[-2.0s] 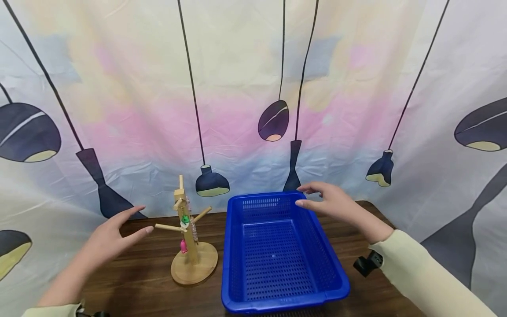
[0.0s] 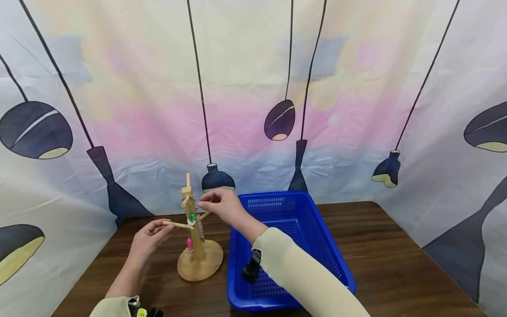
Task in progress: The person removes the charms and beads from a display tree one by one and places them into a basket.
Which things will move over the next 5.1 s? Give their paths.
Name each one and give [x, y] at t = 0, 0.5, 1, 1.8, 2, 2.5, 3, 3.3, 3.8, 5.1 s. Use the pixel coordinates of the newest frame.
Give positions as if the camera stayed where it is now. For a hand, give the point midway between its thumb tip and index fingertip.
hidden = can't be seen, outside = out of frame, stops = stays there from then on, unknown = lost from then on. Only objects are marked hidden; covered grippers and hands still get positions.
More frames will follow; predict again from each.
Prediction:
green and white keychain charm: [192, 217] [192, 217] [193, 216] [192, 217] [192, 217] [191, 219] [191, 220] [189, 221] [188, 221] [207, 213]
right hand: [191, 203] [188, 200] [184, 200] [184, 200] [183, 200] [182, 201] [182, 202] [181, 202] [179, 203] [201, 192]

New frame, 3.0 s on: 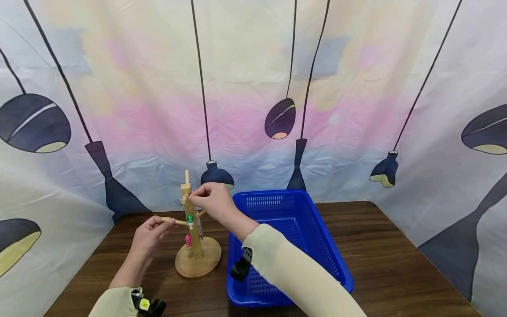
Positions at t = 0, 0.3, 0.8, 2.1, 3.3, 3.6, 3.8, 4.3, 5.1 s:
green and white keychain charm: [190, 217] [189, 218] [188, 219] [208, 210] [256, 241] [260, 245] [263, 248] [270, 256] [267, 252]
right hand: [182, 200] [181, 199] [180, 200] [201, 189] [249, 227] [254, 231] [257, 235] [260, 244] [261, 244]

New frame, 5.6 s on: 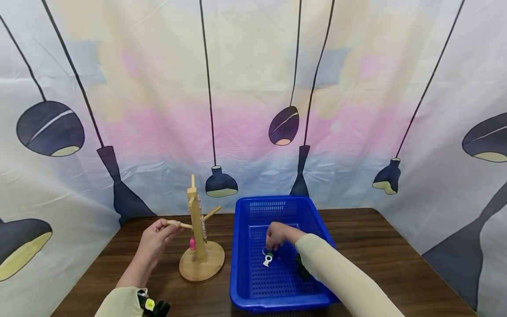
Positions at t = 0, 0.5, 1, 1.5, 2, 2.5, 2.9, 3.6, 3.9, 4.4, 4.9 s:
right hand: [263, 250] [259, 250] [258, 251] [258, 251] [257, 252] [257, 249] [252, 234] [232, 212] [219, 211] [212, 209] [212, 213]

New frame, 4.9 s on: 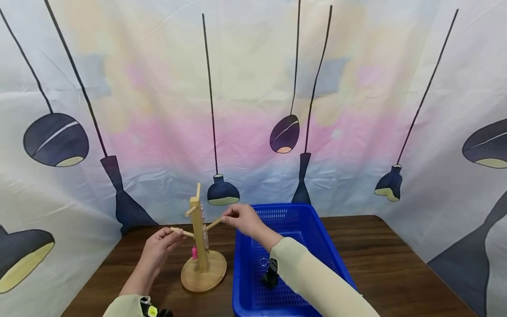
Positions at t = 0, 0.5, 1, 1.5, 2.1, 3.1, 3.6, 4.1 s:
pink bead bracelet with pendant: [206, 240] [205, 243] [199, 247] stops
left hand: [171, 234] [180, 226] [191, 221] [193, 221] [169, 206] [162, 200] stops
right hand: [214, 220] [209, 231] [191, 243] [186, 244] [185, 244] [184, 243] [190, 234] [197, 237]

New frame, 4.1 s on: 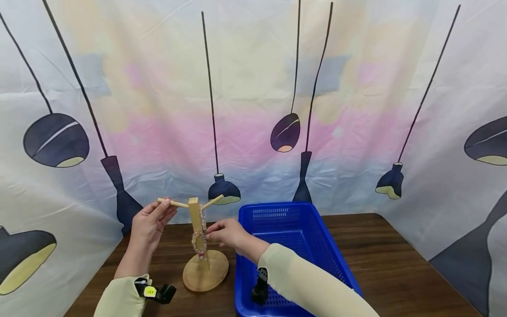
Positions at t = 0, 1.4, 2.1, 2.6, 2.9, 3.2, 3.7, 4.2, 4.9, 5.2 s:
pink bead bracelet with pendant: [200, 243] [199, 245] [196, 247] [194, 249] [193, 252] [192, 253] [193, 251] [217, 238] [253, 244] [259, 252]
right hand: [198, 236] [192, 239] [190, 241] [189, 242] [187, 242] [186, 244] [187, 241] [211, 227] [247, 235] [254, 243]

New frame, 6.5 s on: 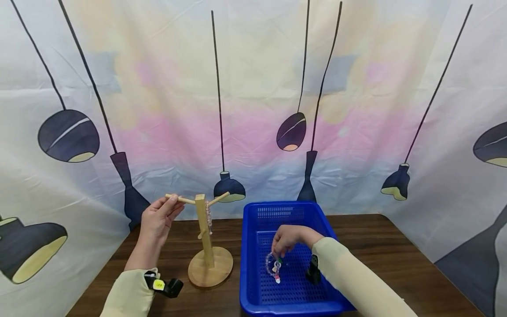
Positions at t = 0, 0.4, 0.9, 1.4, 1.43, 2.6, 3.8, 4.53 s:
right hand: [268, 255] [272, 255] [275, 258] [277, 259] [276, 259] [276, 260] [272, 244] [239, 206]

